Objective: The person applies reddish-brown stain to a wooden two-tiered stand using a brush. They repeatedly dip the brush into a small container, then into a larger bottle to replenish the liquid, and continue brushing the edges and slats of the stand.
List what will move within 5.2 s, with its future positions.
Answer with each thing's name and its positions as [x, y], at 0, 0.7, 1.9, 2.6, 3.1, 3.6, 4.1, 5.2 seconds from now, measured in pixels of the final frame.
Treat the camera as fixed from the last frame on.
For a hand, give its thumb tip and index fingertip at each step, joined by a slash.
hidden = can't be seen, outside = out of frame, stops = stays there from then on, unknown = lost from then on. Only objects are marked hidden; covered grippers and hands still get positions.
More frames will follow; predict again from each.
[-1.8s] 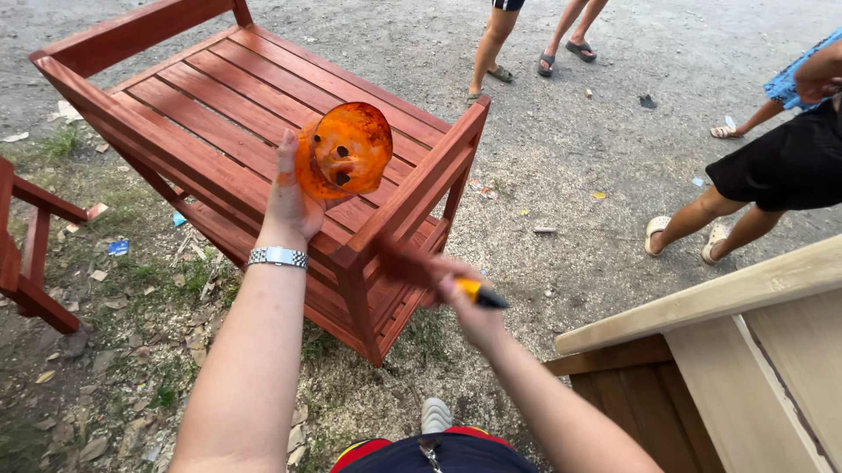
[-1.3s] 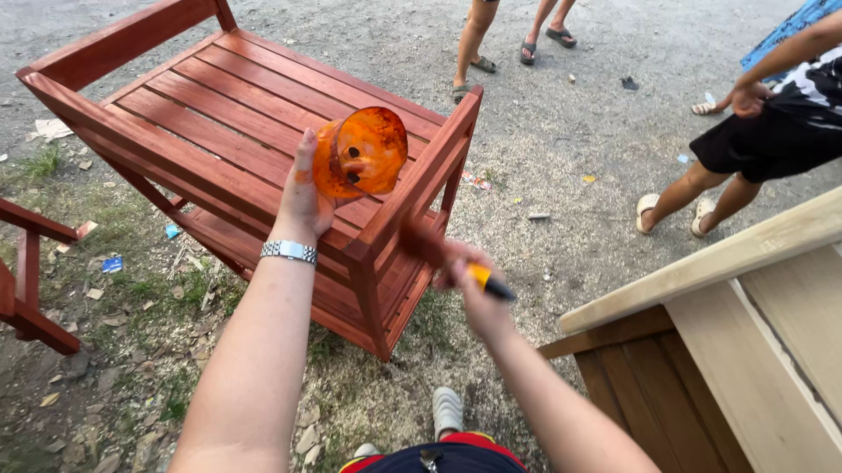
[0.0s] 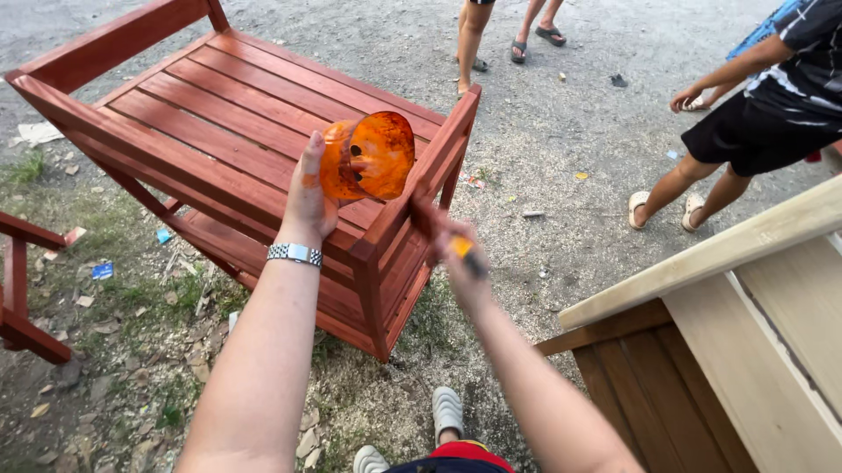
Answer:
orange-stained plastic cup: [367, 158] [363, 162] [337, 164] [341, 165] [345, 164] [354, 162] [368, 165] [381, 169]
paintbrush with yellow and black handle: [450, 238] [474, 183] [485, 132] [464, 183] [463, 181] [437, 244] [428, 253] [421, 284]
left hand: [314, 136]/[347, 127] [313, 135]/[339, 134] [288, 140]/[317, 137] [290, 141]/[319, 135] [294, 142]/[324, 134] [301, 137]/[331, 129] [318, 140]/[350, 135] [329, 142]/[363, 138]
right hand: [445, 232]/[440, 222] [494, 174]/[475, 177] [496, 131]/[487, 125] [466, 186]/[455, 181] [460, 187]/[455, 180] [442, 248]/[431, 243] [431, 259]/[420, 252] [424, 294]/[414, 285]

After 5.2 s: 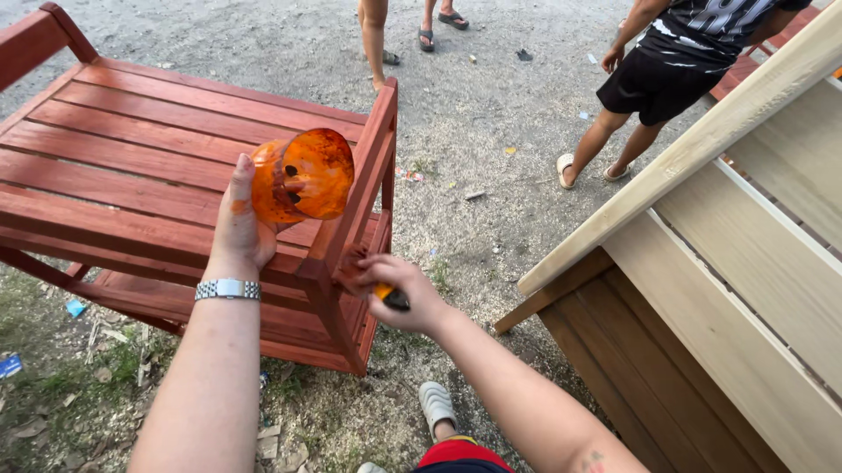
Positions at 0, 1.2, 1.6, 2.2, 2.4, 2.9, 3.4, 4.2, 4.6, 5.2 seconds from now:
orange-stained plastic cup: [304, 176] [304, 173] [295, 173] [284, 176] [275, 176] [280, 181] [272, 180] [276, 176] [273, 173] [273, 166]
paintbrush with yellow and black handle: [372, 282] [395, 277] [418, 204] [405, 204] [425, 157] [416, 127] [406, 130] [402, 97] [387, 89] [369, 157]
left hand: [240, 158]/[278, 148] [243, 153]/[276, 144] [234, 154]/[267, 145] [225, 155]/[258, 152] [217, 159]/[245, 152] [227, 154]/[252, 157] [216, 159]/[236, 157] [219, 154]/[248, 152] [214, 155]/[238, 150] [212, 153]/[242, 139]
right hand: [377, 292]/[366, 285] [415, 265]/[408, 274] [432, 201]/[429, 204] [423, 192]/[420, 195] [438, 153]/[432, 157] [432, 129]/[428, 128] [420, 124]/[416, 128] [407, 96]/[407, 99] [386, 93]/[387, 91] [366, 166]/[368, 162]

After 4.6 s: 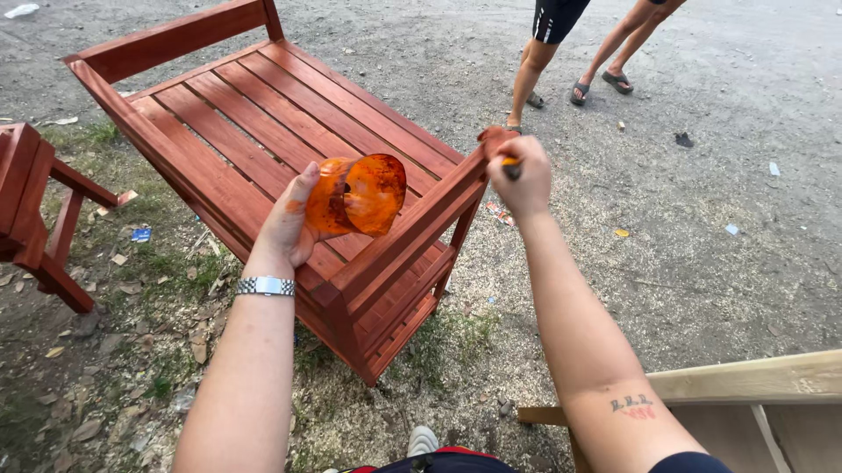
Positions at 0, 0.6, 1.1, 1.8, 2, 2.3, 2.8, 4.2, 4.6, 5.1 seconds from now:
orange-stained plastic cup: [357, 196] [358, 190] [258, 183] [222, 247] [224, 258] [242, 264] [242, 283] [285, 352] [298, 346] [304, 342]
paintbrush with yellow and black handle: [503, 152] [451, 214] [397, 280] [394, 299] [342, 349] [348, 340] [416, 349] [406, 338] [480, 249] [411, 310]
left hand: [310, 166]/[339, 164] [308, 165]/[345, 157] [199, 190]/[264, 157] [149, 247]/[228, 218] [152, 261]/[230, 230] [171, 265]/[245, 239] [172, 286]/[250, 259] [232, 372]/[273, 333] [248, 366]/[284, 328] [259, 367]/[288, 330]
right hand: [500, 155]/[501, 154] [445, 221]/[447, 218] [398, 286]/[397, 284] [389, 304]/[386, 304] [342, 355]/[344, 354] [349, 348]/[349, 344] [424, 351]/[416, 347] [411, 336]/[407, 333] [489, 250]/[490, 252] [432, 306]/[431, 305]

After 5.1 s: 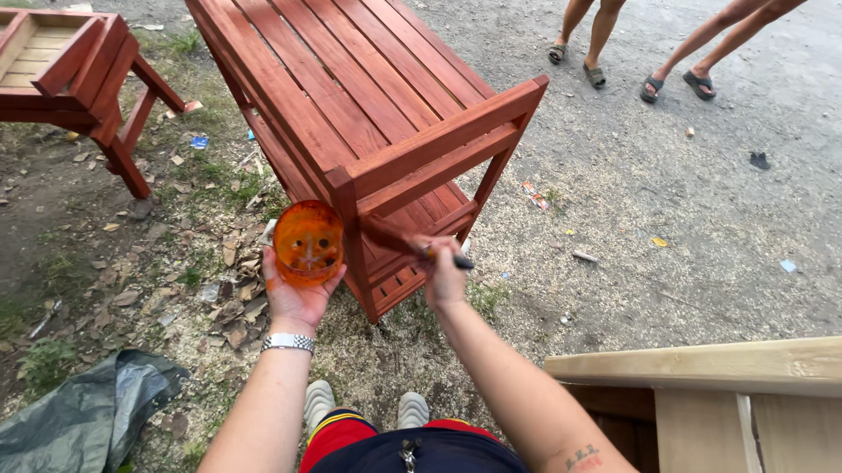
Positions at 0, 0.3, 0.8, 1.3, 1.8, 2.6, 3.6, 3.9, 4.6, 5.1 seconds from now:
orange-stained plastic cup: [309, 244] [328, 250] [354, 264] [370, 265] [384, 260] [386, 258] [400, 270] [408, 271] [437, 282] [476, 296]
paintbrush with yellow and black handle: [416, 246] [491, 196] [505, 195] [458, 219] [498, 204] [530, 186] [501, 281] [513, 287] [512, 318] [503, 307]
left hand: [265, 250]/[298, 232] [284, 251]/[319, 235] [313, 251]/[346, 247] [331, 249]/[362, 246] [347, 247]/[372, 246] [348, 246]/[374, 245] [364, 258]/[388, 259] [374, 255]/[400, 258] [413, 249]/[439, 266] [472, 258]/[493, 286]
right hand: [437, 246]/[436, 246] [509, 199]/[504, 202] [525, 196]/[519, 197] [484, 216]/[482, 219] [515, 210]/[511, 212] [547, 191]/[541, 196] [517, 275]/[509, 276] [529, 281]/[521, 282] [525, 328]/[522, 318] [492, 308]/[499, 302]

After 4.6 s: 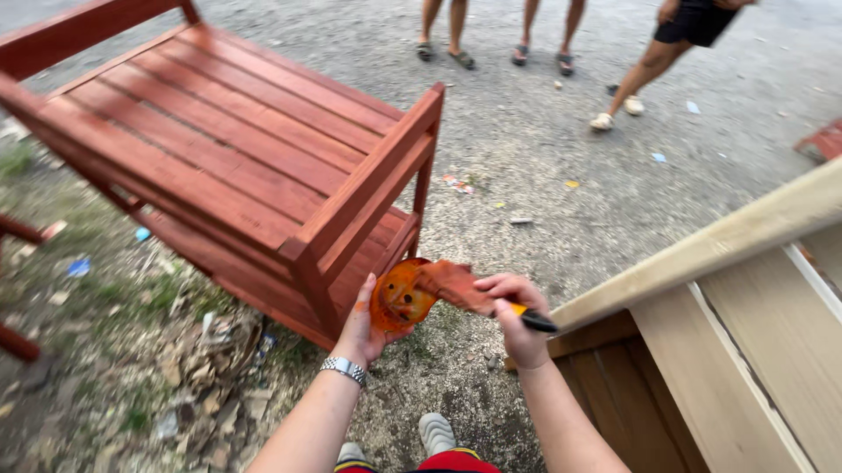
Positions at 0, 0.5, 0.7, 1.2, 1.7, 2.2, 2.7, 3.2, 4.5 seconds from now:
orange-stained plastic cup: [403, 294] [442, 291] [471, 262] [545, 227] [593, 197] [732, 209] outside outside [839, 366]
paintbrush with yellow and black handle: [484, 297] [476, 288] [508, 256] [581, 225] [628, 199] [763, 222] outside outside hidden
left hand: [369, 274]/[397, 279] [426, 260]/[453, 276] [448, 234]/[473, 249] [521, 197]/[541, 213] [581, 164]/[591, 184] [718, 185]/[729, 182] [827, 262]/outside [808, 345]/outside [836, 264]/outside
right hand: [498, 301]/[493, 293] [465, 296]/[469, 289] [504, 261]/[511, 250] [574, 218]/[571, 211] [624, 193]/[621, 195] [767, 218]/[762, 225] outside outside outside

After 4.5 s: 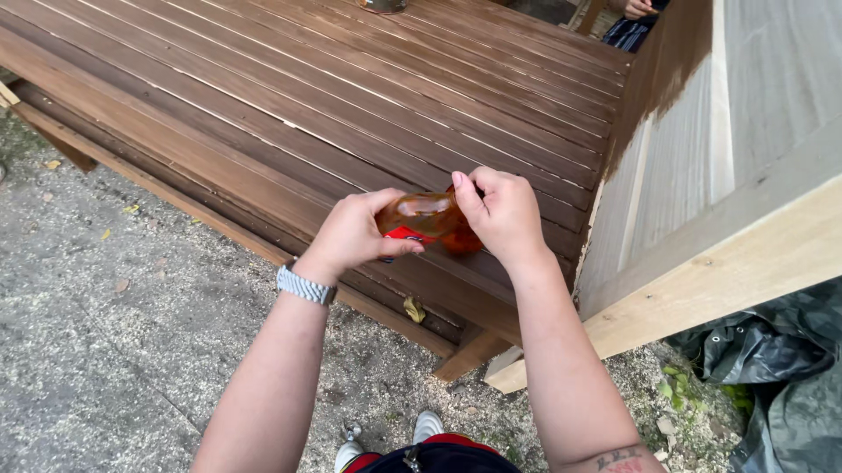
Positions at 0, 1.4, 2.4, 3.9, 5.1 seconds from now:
glass varnish bottle with red label: [420, 219] [390, 181] [388, 172] [391, 160] [424, 219]
small silver bottle cap: hidden [538, 208] [525, 212] [522, 218] [478, 223]
left hand: [417, 252]/[412, 205] [378, 201]/[394, 165] [383, 179]/[404, 162] [393, 171]/[411, 156] [409, 238]/[416, 202]
right hand: [454, 177]/[467, 194] [526, 214]/[540, 192] [510, 220]/[521, 198] [507, 226]/[518, 203] [467, 234]/[477, 216]

